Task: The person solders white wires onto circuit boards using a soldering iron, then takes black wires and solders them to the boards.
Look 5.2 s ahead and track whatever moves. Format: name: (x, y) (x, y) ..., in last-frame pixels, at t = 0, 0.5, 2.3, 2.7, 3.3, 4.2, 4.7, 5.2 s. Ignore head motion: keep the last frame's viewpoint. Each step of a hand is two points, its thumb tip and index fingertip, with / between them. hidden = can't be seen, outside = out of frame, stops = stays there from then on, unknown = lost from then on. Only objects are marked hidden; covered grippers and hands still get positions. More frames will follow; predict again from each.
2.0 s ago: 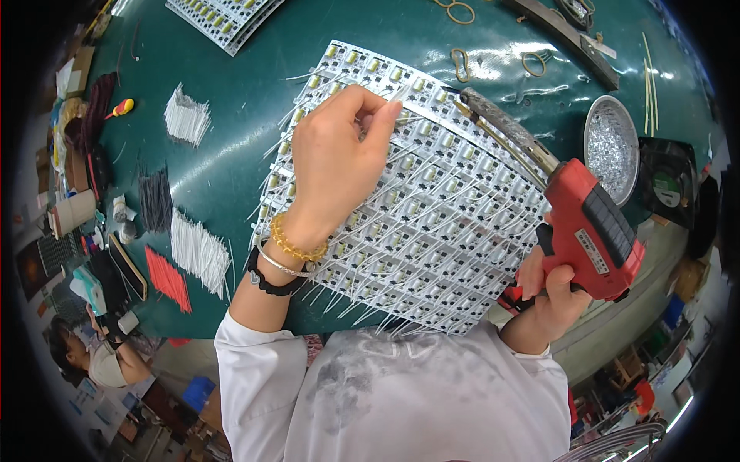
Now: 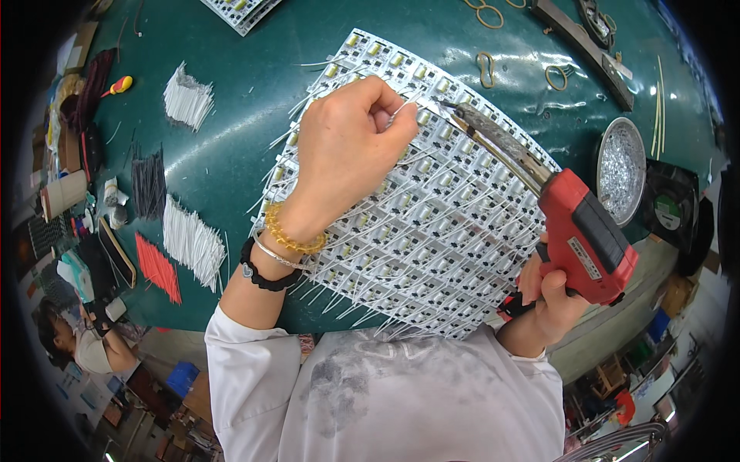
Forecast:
red soldering gun: (567, 208) (586, 229) (567, 215) (570, 218) (593, 242) (570, 223) (574, 227) (564, 221)
small bunch of white wires: (395, 114) (378, 111) (425, 119) (426, 120) (419, 114) (415, 127) stops
left hand: (410, 113)/(393, 120) (402, 103)/(388, 109) (440, 114)/(424, 123) (442, 114)/(426, 123) (442, 105)/(432, 104) (435, 117)/(420, 126) stops
right hand: (540, 274)/(555, 227) (560, 297)/(568, 236) (560, 278)/(550, 237) (558, 276)/(554, 233) (574, 299)/(569, 244) (564, 289)/(550, 241) (544, 291)/(556, 244) (535, 283)/(551, 241)

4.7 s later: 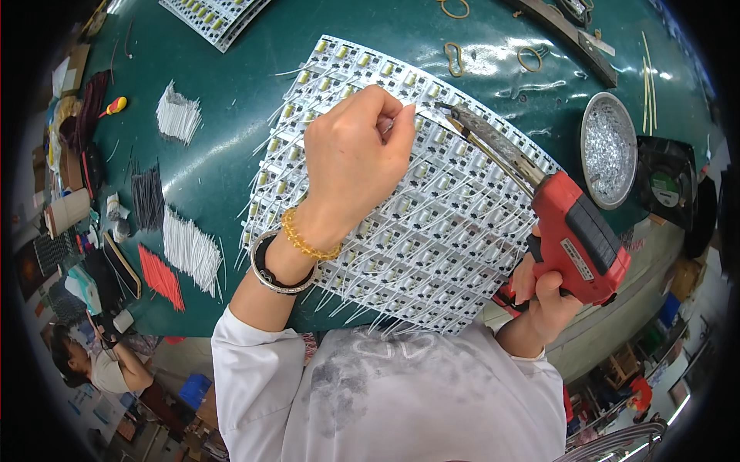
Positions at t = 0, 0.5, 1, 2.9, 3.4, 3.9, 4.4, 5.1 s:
red soldering gun: (562, 209) (552, 205) (565, 216) (564, 223) (573, 229) (566, 228) (569, 239) (585, 246)
small bunch of white wires: (390, 125) (388, 125) (387, 124) (419, 134) (415, 133) (414, 135) (416, 134) (442, 145)
left hand: (407, 114)/(393, 123) (407, 113)/(393, 122) (405, 108)/(392, 111) (433, 122)/(417, 136) (434, 121)/(415, 134) (435, 127)/(417, 131) (437, 123)/(420, 131) (455, 133)/(438, 139)
right hand: (534, 277)/(545, 229) (525, 270)/(541, 227) (555, 276)/(549, 226) (551, 286)/(547, 238) (561, 295)/(552, 235) (555, 293)/(544, 244) (542, 299)/(549, 244) (566, 308)/(564, 249)

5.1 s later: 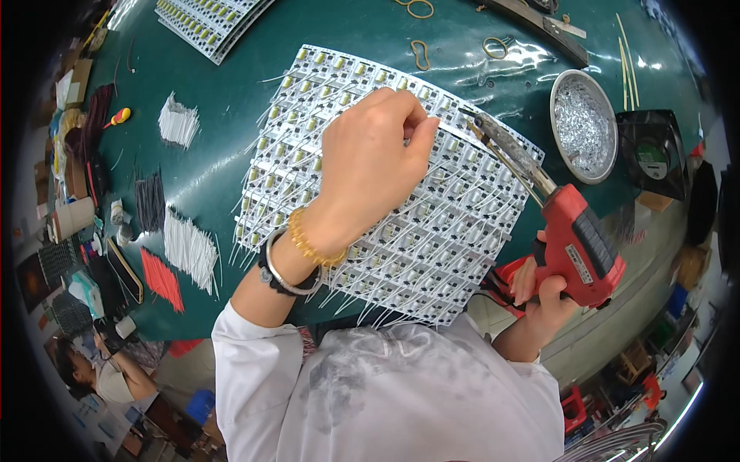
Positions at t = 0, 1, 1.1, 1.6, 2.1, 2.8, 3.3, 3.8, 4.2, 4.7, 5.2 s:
red soldering gun: (569, 221) (552, 211) (554, 213) (576, 224) (556, 217) (556, 216) (571, 221) (586, 224) (578, 220) (584, 235) (592, 252)
small bunch of white wires: hidden hidden hidden hidden hidden hidden hidden hidden hidden (231, 112) (421, 140)
left hand: (424, 121)/(409, 128) (421, 124)/(409, 134) (423, 125)/(411, 133) (425, 129)/(416, 127) (426, 127)/(417, 126) (424, 126)/(414, 126) (424, 125)/(416, 127) (314, 99)/(304, 89) (186, 134)/(184, 134) (228, 123)/(229, 127) (438, 135)/(422, 143)
right hand: (555, 284)/(549, 229) (544, 272)/(538, 225) (547, 274)/(540, 227) (562, 286)/(550, 231) (547, 279)/(543, 234) (549, 275)/(543, 232) (559, 281)/(555, 228) (572, 276)/(561, 230) (565, 271)/(556, 225) (565, 287)/(556, 238) (575, 316)/(563, 250)

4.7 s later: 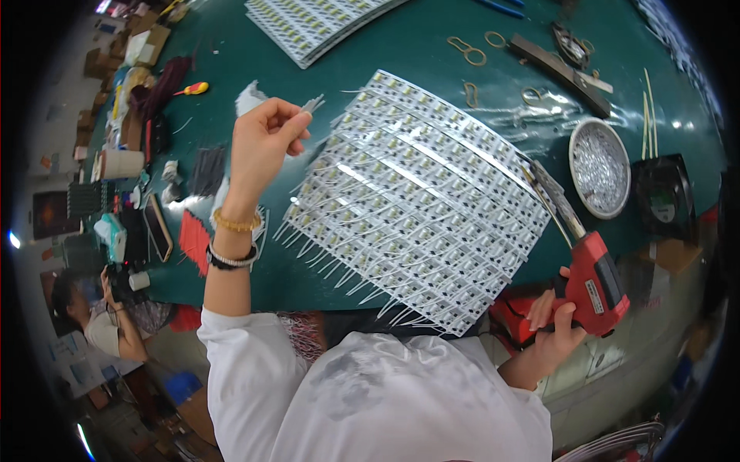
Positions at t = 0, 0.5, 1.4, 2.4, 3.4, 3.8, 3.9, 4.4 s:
red soldering gun: (591, 260) (597, 275) (577, 252) (579, 255) (584, 256) (599, 269) (595, 270) (583, 260)
small bunch of white wires: (309, 109) (461, 163) (465, 170) (463, 169) (464, 171) (480, 175) (473, 179) (475, 180)
left hand: (304, 117)/(303, 121) (475, 160)/(462, 165) (476, 167)/(464, 172) (476, 169)/(462, 173) (477, 168)/(464, 168) (495, 174)/(485, 177) stops
right hand: (571, 304)/(567, 264) (577, 329)/(572, 276) (564, 301)/(562, 263) (569, 304)/(562, 268) (574, 304)/(567, 267) (586, 319)/(576, 275) (585, 321)/(576, 278) (575, 308)/(564, 279)

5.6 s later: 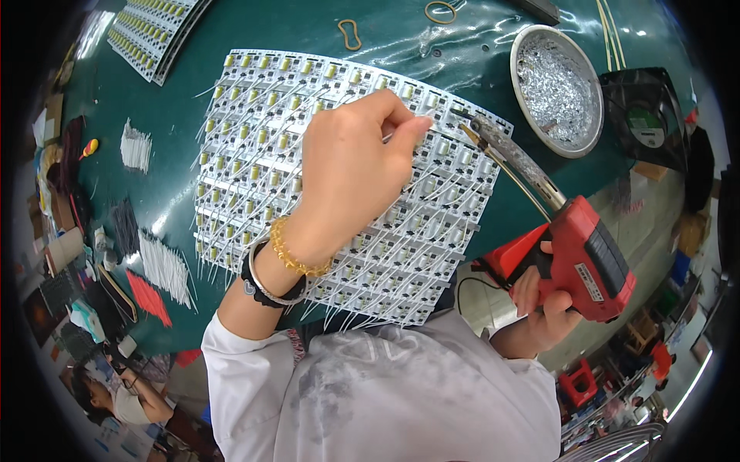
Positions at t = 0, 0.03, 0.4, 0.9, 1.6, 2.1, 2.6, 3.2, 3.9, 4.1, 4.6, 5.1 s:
red soldering gun: (577, 233) (578, 232) (560, 227) (556, 227) (585, 236) (581, 240) (564, 234) (567, 232) (578, 242) (583, 245) (578, 239) (570, 233)
small bunch of white wires: (391, 136) (389, 136) (397, 141) (391, 137) (381, 129) (419, 145) (414, 148) (416, 146) (411, 144) (396, 131) (420, 149) (414, 148)
right hand: (566, 302)/(550, 235) (566, 303)/(550, 236) (553, 297)/(543, 241) (539, 293)/(542, 243) (570, 304)/(560, 237) (571, 310)/(558, 244) (559, 296)/(543, 253) (561, 297)/(547, 249) (566, 309)/(553, 242) (570, 311)/(558, 246) (575, 303)/(560, 247) (563, 297)/(551, 255)

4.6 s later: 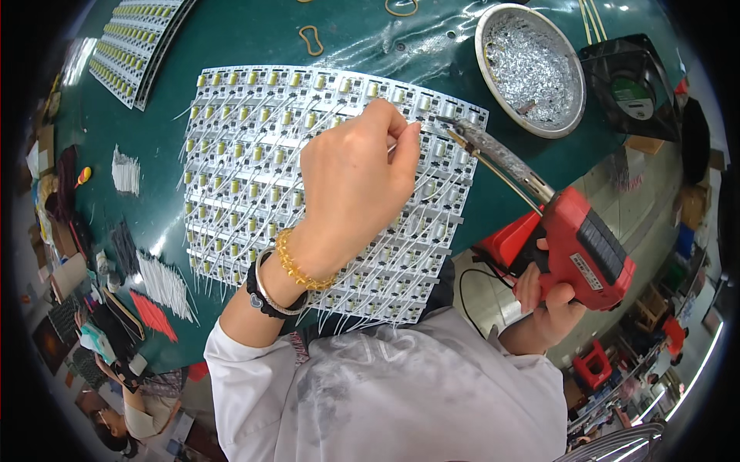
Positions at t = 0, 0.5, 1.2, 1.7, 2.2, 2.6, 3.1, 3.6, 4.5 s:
red soldering gun: (570, 224) (561, 219) (565, 217) (567, 216) (570, 217) (576, 222) (590, 232) (589, 234) (586, 238)
small bunch of white wires: (393, 147) (388, 146) (385, 143) (388, 144) (389, 143) (388, 141) (418, 147) (412, 133) hidden
left hand: (412, 131)/(397, 141) (408, 129)/(394, 141) (406, 128)/(393, 139) (407, 127)/(394, 138) (407, 127)/(394, 138) (407, 127)/(394, 138) (416, 153)/(409, 146) (403, 136)/(404, 136) (422, 148)/(419, 145)

